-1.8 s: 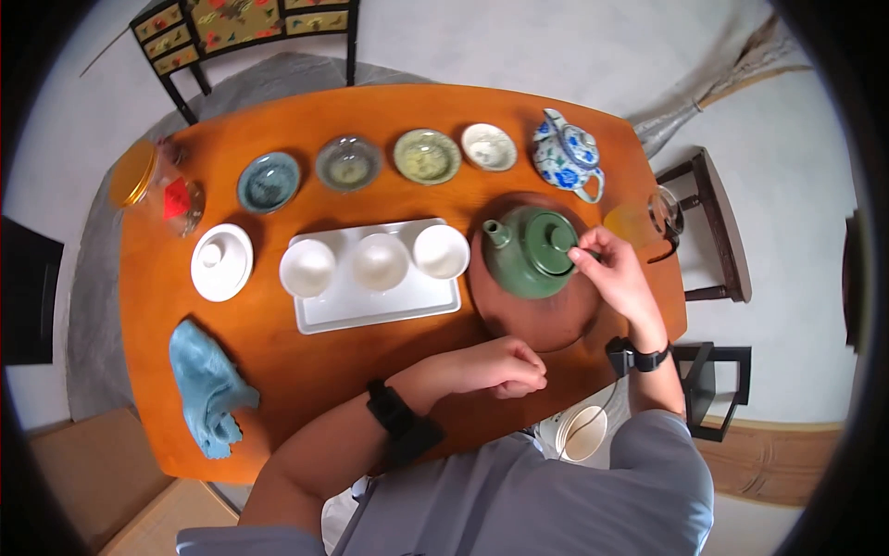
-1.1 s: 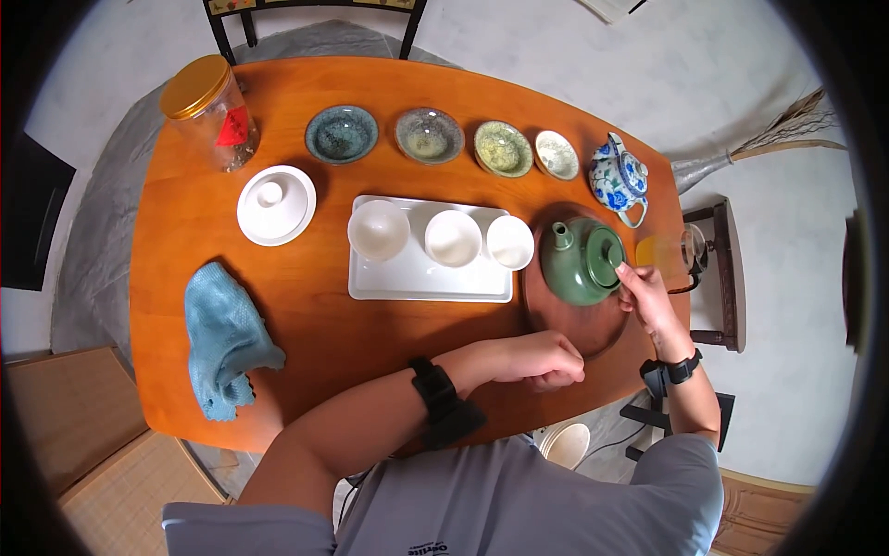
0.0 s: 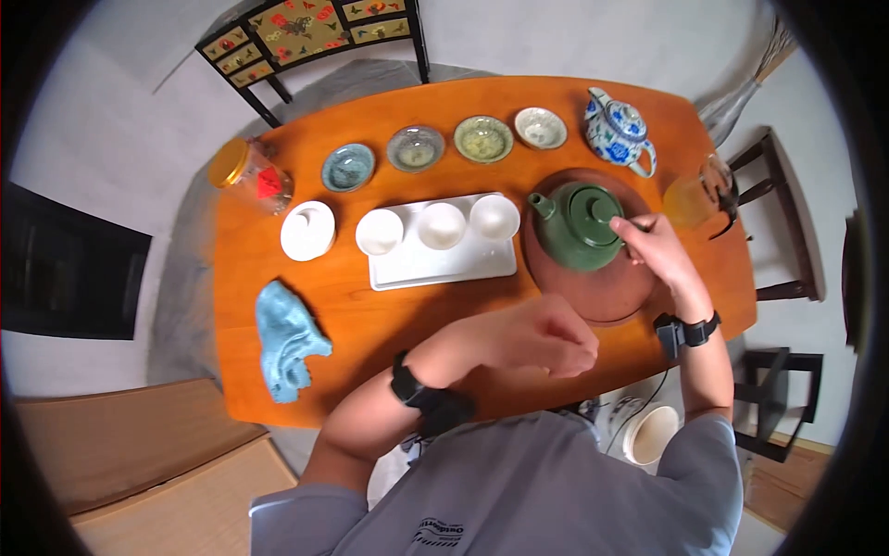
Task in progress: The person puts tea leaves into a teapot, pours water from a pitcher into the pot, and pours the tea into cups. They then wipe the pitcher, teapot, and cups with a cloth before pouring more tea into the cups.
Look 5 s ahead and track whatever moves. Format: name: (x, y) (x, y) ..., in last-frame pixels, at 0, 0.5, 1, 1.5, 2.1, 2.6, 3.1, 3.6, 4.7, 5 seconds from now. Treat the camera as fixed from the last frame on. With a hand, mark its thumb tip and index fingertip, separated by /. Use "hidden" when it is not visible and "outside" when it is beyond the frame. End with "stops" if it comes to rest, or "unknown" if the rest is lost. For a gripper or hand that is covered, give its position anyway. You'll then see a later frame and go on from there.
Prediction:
green ceramic teapot: (582, 225) (582, 225) (582, 225) (582, 225) (582, 225) (586, 218) (525, 157) (383, 148) (354, 163) (357, 164)
white gaiwan lid: (307, 228) (307, 228) (302, 227) (245, 242) (259, 225) (280, 223) stops
left hand: (589, 372)/(547, 368) (308, 232)/(296, 211) (297, 228)/(292, 211) (230, 248)/(242, 221) (215, 231)/(233, 206) (233, 226)/(262, 196) stops
right hand: (612, 219)/(633, 253) (615, 222)/(619, 248) (617, 226)/(613, 243) (615, 222)/(629, 252) (618, 222)/(633, 251) (621, 211)/(645, 240) (566, 129)/(614, 158) (380, 115)/(435, 110) (340, 152)/(380, 128) (340, 160)/(377, 141)

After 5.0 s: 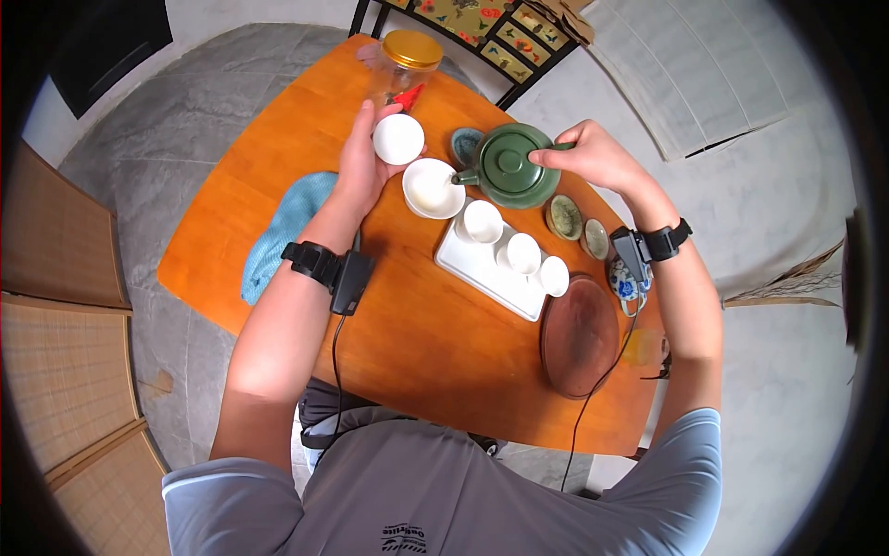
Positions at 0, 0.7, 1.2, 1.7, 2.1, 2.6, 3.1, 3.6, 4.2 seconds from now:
green ceramic teapot: (517, 165) (517, 159) (514, 155) (502, 151) (505, 146) stops
right hand: (532, 159)/(556, 172) (533, 155)/(569, 169) (531, 154)/(564, 163) (520, 159)/(566, 162) (522, 156)/(572, 157) (524, 158)/(568, 156) (524, 157)/(565, 155) (522, 161)/(559, 156) (523, 167)/(560, 160)

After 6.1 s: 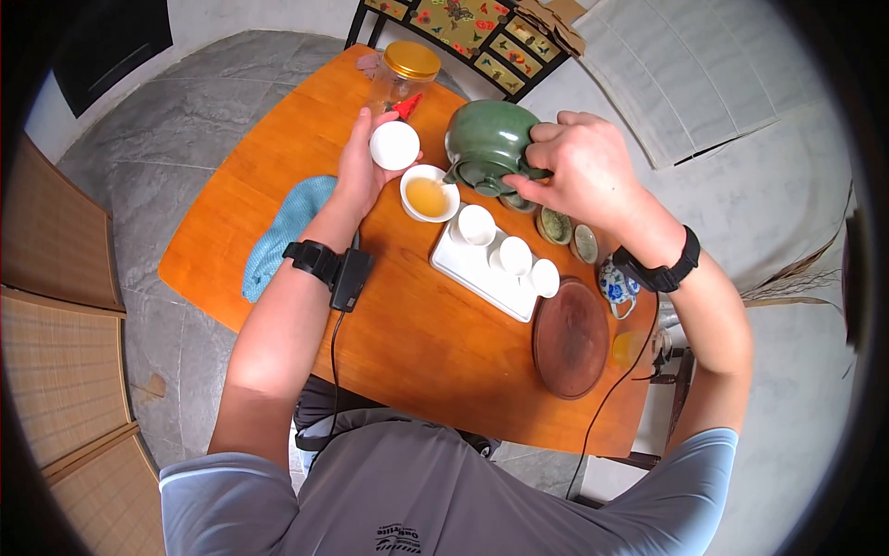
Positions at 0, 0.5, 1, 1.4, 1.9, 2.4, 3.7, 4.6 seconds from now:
green ceramic teapot: hidden (492, 148) (492, 146) (492, 145) (492, 145) hidden (521, 134) (502, 168)

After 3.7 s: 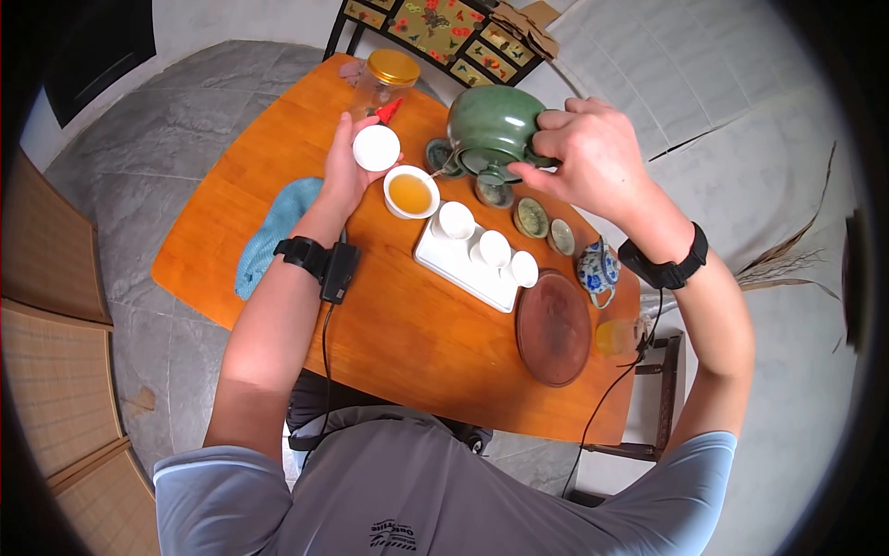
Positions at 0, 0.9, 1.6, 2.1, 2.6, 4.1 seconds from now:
green ceramic teapot: (496, 131) (479, 164) (580, 247) (567, 313) (559, 306) (560, 307)
white gaiwan lid: (375, 147) (376, 148) (378, 147) (363, 156) (372, 171) hidden
white gaiwan bowl: (411, 192) (411, 192) (411, 192) (411, 192) (411, 192) (426, 175)
left hand: (344, 113)/(381, 119) (344, 113)/(382, 120) (350, 117)/(382, 121) (365, 122)/(368, 129) (381, 142)/(378, 151) (433, 203)/(445, 159)
right hand: (526, 170)/(558, 160) (499, 180)/(528, 183) (617, 252)/(626, 282) (591, 321)/(594, 342) (585, 316)/(584, 336) (596, 319)/(586, 335)

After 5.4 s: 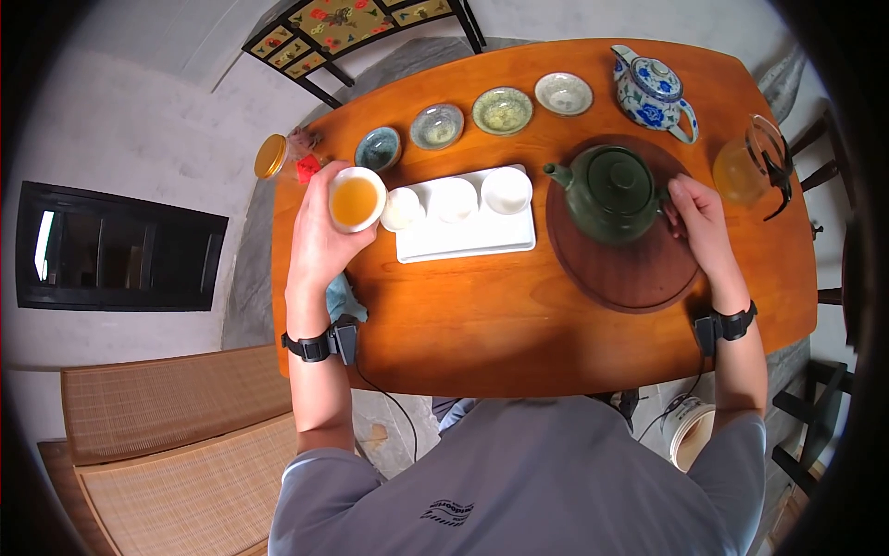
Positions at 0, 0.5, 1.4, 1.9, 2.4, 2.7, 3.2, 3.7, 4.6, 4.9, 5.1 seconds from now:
white gaiwan bowl: (356, 199) (359, 198) (388, 186) (419, 186) (422, 186) (421, 186) (421, 183) (430, 179) (480, 184) stops
left hand: (371, 219)/(345, 164) (374, 218)/(351, 163) (411, 214)/(382, 142) (430, 214)/(418, 144) (425, 215)/(427, 149) (423, 213)/(429, 147) (422, 212)/(430, 143) (450, 213)/(435, 135) (474, 211)/(502, 145) (470, 205)/(506, 144) (468, 207)/(507, 145)

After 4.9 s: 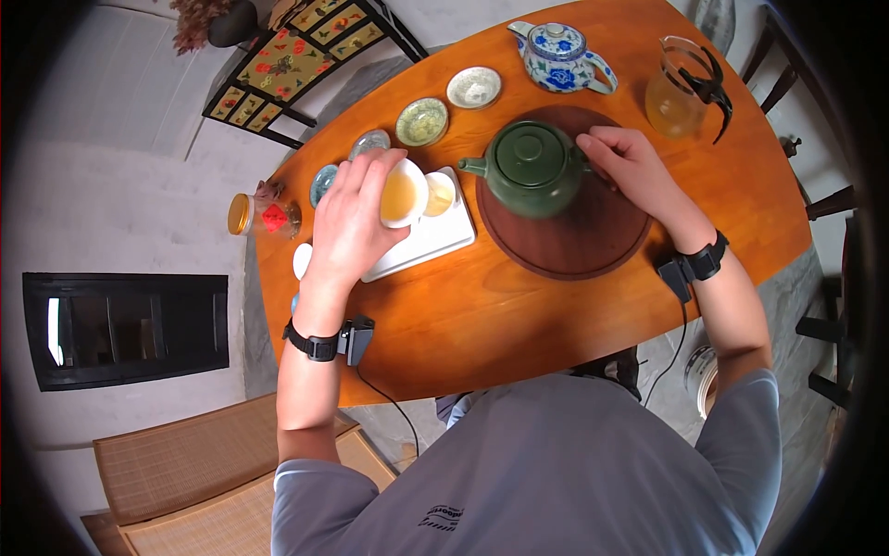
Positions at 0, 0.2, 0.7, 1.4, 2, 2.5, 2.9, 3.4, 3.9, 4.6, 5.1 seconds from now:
white gaiwan lid: (303, 261) (303, 261) (303, 261) (303, 261) (303, 261) (303, 261) (303, 261) (303, 261) (303, 261) (268, 269) (284, 282)
white gaiwan bowl: (401, 193) (401, 193) (399, 191) (410, 168) (417, 164) (241, 216) (292, 272) (330, 271) stops
left hand: (397, 217)/(403, 156) (395, 219)/(405, 155) (390, 220)/(406, 153) (399, 198)/(438, 154) (402, 194)/(439, 148) (264, 223)/(220, 196) (306, 277)/(267, 256) (345, 282)/(309, 255) (299, 289)/(304, 246) (285, 274)/(268, 261) (295, 275)/(279, 270)

